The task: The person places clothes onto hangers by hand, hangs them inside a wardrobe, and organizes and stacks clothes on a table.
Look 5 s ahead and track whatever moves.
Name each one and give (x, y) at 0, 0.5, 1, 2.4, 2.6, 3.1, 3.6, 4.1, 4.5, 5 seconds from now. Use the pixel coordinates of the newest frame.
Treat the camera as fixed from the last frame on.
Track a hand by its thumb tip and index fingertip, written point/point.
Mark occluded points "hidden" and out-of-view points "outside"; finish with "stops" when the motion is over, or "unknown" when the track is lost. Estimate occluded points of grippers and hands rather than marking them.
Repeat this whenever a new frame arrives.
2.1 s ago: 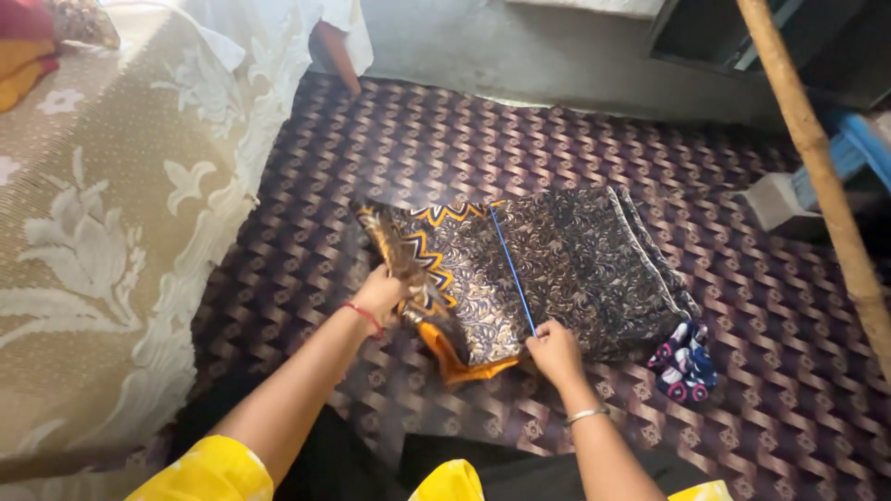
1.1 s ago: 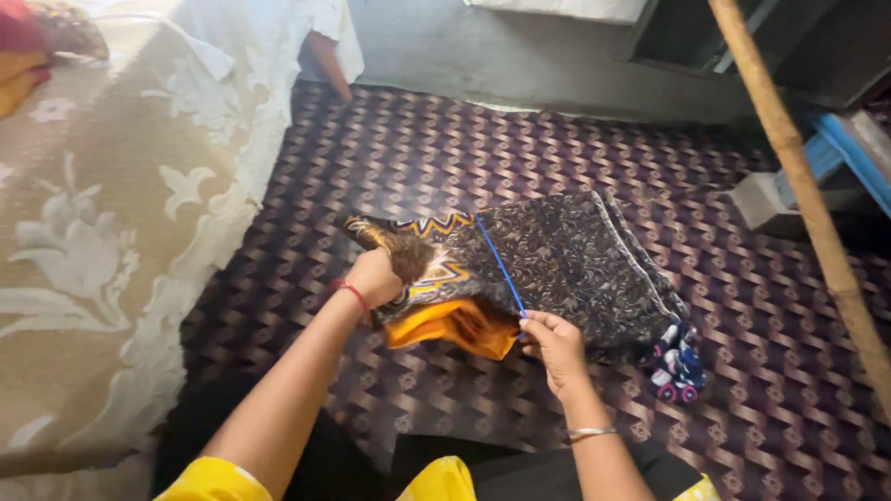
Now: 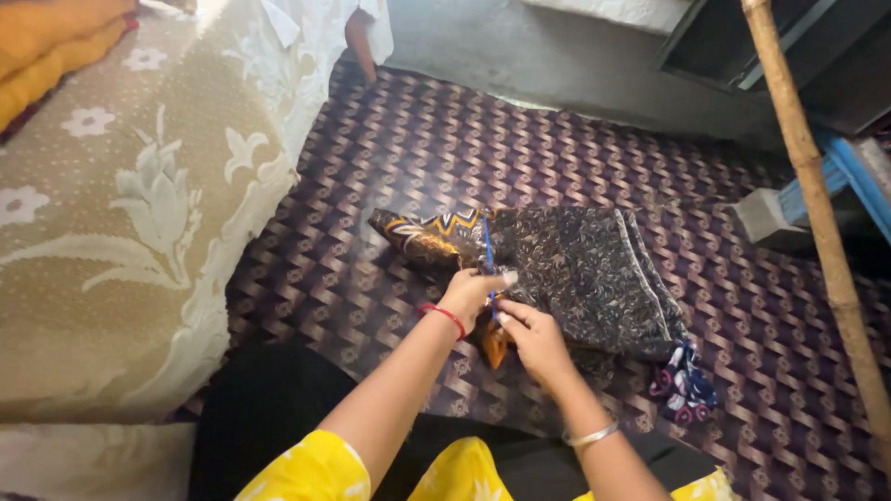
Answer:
dark patterned saree with orange border: (543, 276) (543, 267) (553, 263) (588, 282) (601, 295) (603, 298) (729, 198) (686, 166) (686, 177) (547, 292)
blue wire hanger: (490, 262) (481, 243) (492, 247) (436, 266) stops
left hand: (499, 281)/(500, 276) (494, 299)/(472, 264) (465, 307)/(455, 253) (399, 275)/(379, 250) (497, 245)/(514, 195) (564, 193)/(560, 183) (654, 36)/outside outside (580, 127)/(583, 112) (436, 369)/(443, 353)
right hand: (505, 318)/(497, 302) (509, 303)/(500, 284) (577, 278)/(568, 268) (674, 311)/(667, 287) (662, 300)/(652, 276) (659, 276)/(657, 244) outside outside (786, 212)/(788, 214) (580, 385)/(587, 386)

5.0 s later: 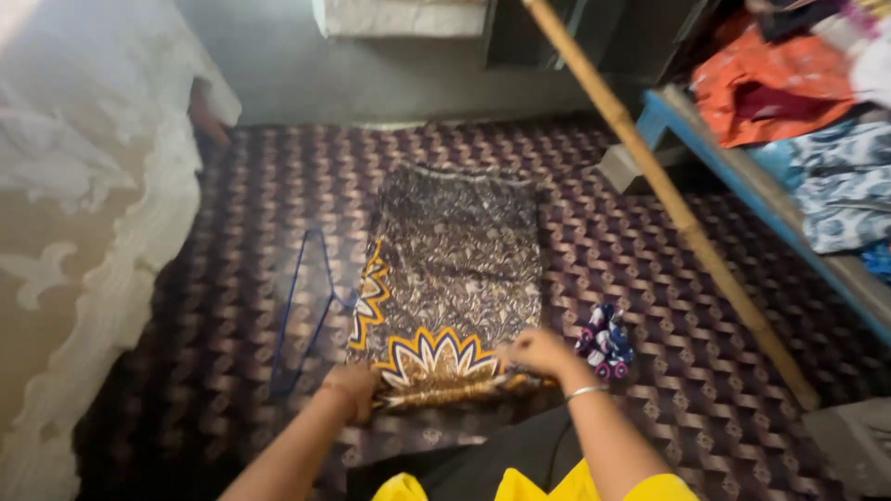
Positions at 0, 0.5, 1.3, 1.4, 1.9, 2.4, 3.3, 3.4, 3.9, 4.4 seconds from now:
dark patterned saree with orange border: (452, 285) (447, 295) (450, 330) (459, 320) (448, 331) (442, 331) (438, 320) (443, 311) (449, 313) (458, 278)
small blue, white and pink cloth: (604, 342) (606, 335) (498, 303) (408, 331) (500, 279) (440, 264) (416, 256) (379, 321) (395, 372) (485, 325)
left hand: (370, 400)/(373, 382) (428, 398)/(409, 349) (423, 419)/(388, 372) (420, 422)/(388, 377) (420, 424)/(391, 384) (414, 431)/(399, 389) (410, 415)/(397, 378) (411, 412)/(396, 378) (420, 410)/(404, 369) (426, 379)/(414, 345)
right hand: (510, 360)/(518, 357) (582, 350)/(593, 336) (512, 334)/(501, 318) (455, 362)/(432, 353) (504, 305)/(501, 290) (454, 293)/(456, 287) (442, 282)/(444, 274) (424, 331)/(424, 324) (461, 382)/(436, 375) (527, 357)/(510, 343)

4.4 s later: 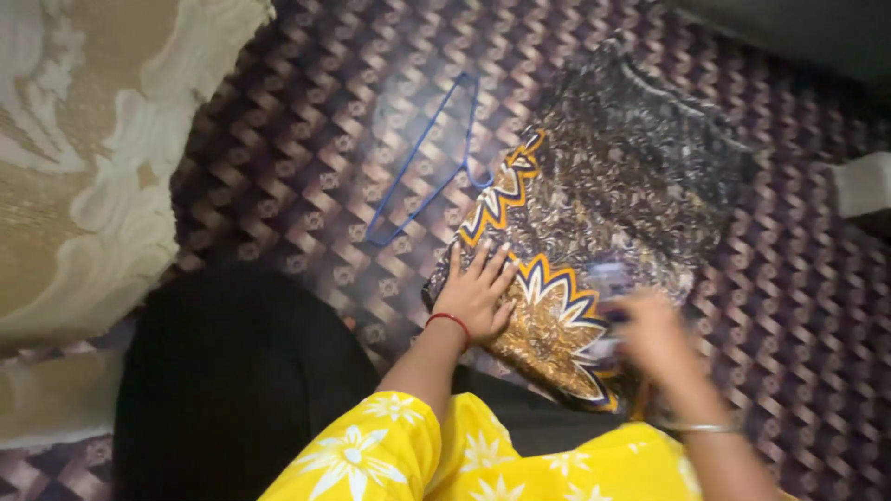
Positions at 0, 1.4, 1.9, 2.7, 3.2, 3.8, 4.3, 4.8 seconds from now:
dark patterned saree with orange border: (606, 216) (668, 198) (684, 317) (590, 266) (594, 263) (597, 268) (598, 262) (593, 258)
blue wire hanger: (434, 160) (434, 160) (434, 160) (434, 160) (459, 144) (614, 151) (658, 203) (687, 270)
small blue, white and pink cloth: (610, 285) (695, 300) outside (679, 292) (666, 296) (717, 317) (730, 290) (690, 283)
left hand: (509, 307)/(512, 263) (541, 221)/(540, 220) (569, 229)/(565, 163) (409, 212)/(399, 200) (442, 193)/(443, 191) (460, 154)/(477, 144) (498, 182)/(506, 182) (531, 216)/(503, 190)
right hand: (629, 338)/(616, 314) (680, 315)/(675, 299) (783, 384)/(767, 333) (643, 315)/(643, 266) (640, 310)/(645, 265) (684, 316)/(680, 284) (683, 289)/(683, 269) (644, 271)/(653, 275)

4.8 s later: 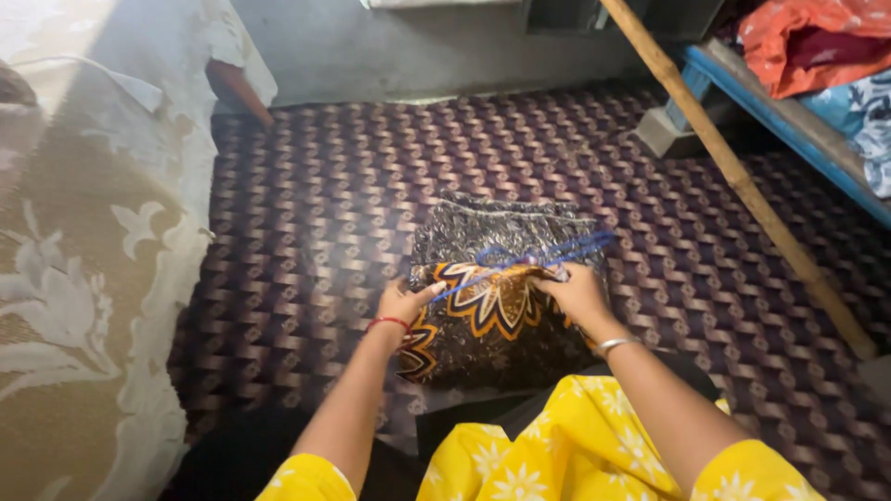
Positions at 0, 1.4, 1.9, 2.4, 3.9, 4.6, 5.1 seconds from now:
dark patterned saree with orange border: (498, 292) (501, 298) (480, 283) (493, 274) (499, 268) (517, 256) (530, 251)
blue wire hanger: (512, 262) (505, 303) (483, 304) (482, 317) (506, 313) (537, 179) (538, 142)
small blue, white and pink cloth: (557, 273) (641, 329) stops
left hand: (438, 286)/(412, 278) (417, 299)/(414, 293) (383, 241)/(379, 246) (447, 192)/(432, 208) (411, 253)/(404, 260) (432, 175)/(433, 187) (421, 96)/(416, 136)
right hand: (534, 282)/(544, 282) (503, 317)/(506, 303) (495, 331)/(496, 326) (500, 348)/(494, 340) (512, 329)/(524, 327) (592, 183)/(598, 171) (611, 164)/(617, 151)

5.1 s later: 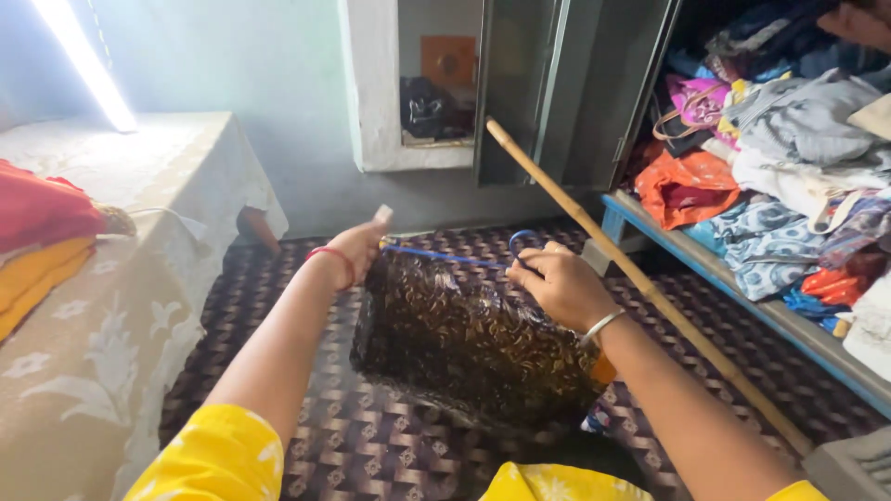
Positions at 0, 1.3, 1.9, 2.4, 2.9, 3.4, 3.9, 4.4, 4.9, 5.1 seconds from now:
dark patterned saree with orange border: (480, 341) (485, 336) (502, 379) (490, 381) (482, 376) (482, 376) (482, 376) (482, 376) (482, 376) (481, 385)
blue wire hanger: (473, 260) (516, 234) (413, 336) (398, 355) (393, 356) (393, 356) (393, 356) (393, 356) (393, 356) (401, 358)
small blue, white and pink cloth: (596, 417) (596, 417) (595, 460) (437, 358) (483, 323) (516, 305) (526, 306) (514, 373) (500, 408) (553, 425)
left hand: (396, 229)/(393, 255) (483, 249)/(465, 257) (427, 363)/(419, 373) (420, 406)/(389, 388) (431, 404)/(411, 371) (430, 405)/(411, 370) (427, 405)/(407, 369) (429, 413)/(406, 379) (435, 419)/(411, 381) (425, 400)/(399, 382)
right hand: (512, 274)/(518, 266) (576, 248)/(589, 237) (592, 460)/(595, 439) (461, 381)/(446, 367) (491, 356)/(488, 337) (487, 321)/(511, 313) (491, 317)/(528, 311) (480, 402)/(518, 393) (460, 444)/(500, 425) (519, 432)/(552, 432)

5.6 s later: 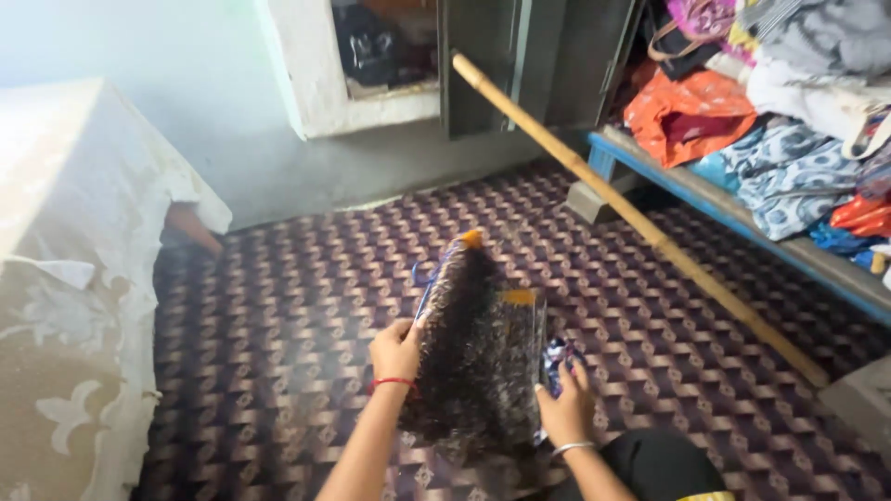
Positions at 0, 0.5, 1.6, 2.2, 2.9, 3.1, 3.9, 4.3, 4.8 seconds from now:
dark patterned saree with orange border: (471, 355) (459, 341) (444, 354) (452, 315) (456, 366) (452, 374) (433, 356) (467, 345) (494, 335)
blue wire hanger: (429, 285) (455, 248) (475, 269) (474, 259) (382, 341) (363, 366) (385, 346) (396, 272) (445, 214)
small blue, white and pink cloth: (560, 365) (584, 246) (511, 353) (488, 353) (416, 458) (408, 475) (463, 306) (540, 262) (613, 220)
left hand: (420, 323)/(413, 320) (414, 266)/(413, 258) (507, 394)/(492, 371) (447, 391)/(450, 360) (394, 363)/(420, 361) (412, 396)/(412, 378) (423, 390)/(441, 335) (428, 349)/(470, 308) (400, 333)/(427, 309)
right hand: (539, 385)/(564, 361) (575, 265)/(588, 232) (525, 336)/(508, 331) (499, 358)/(482, 344) (422, 476)/(425, 451) (421, 467)/(420, 454) (488, 333)/(479, 310) (557, 274)/(553, 258) (591, 193)/(605, 179)

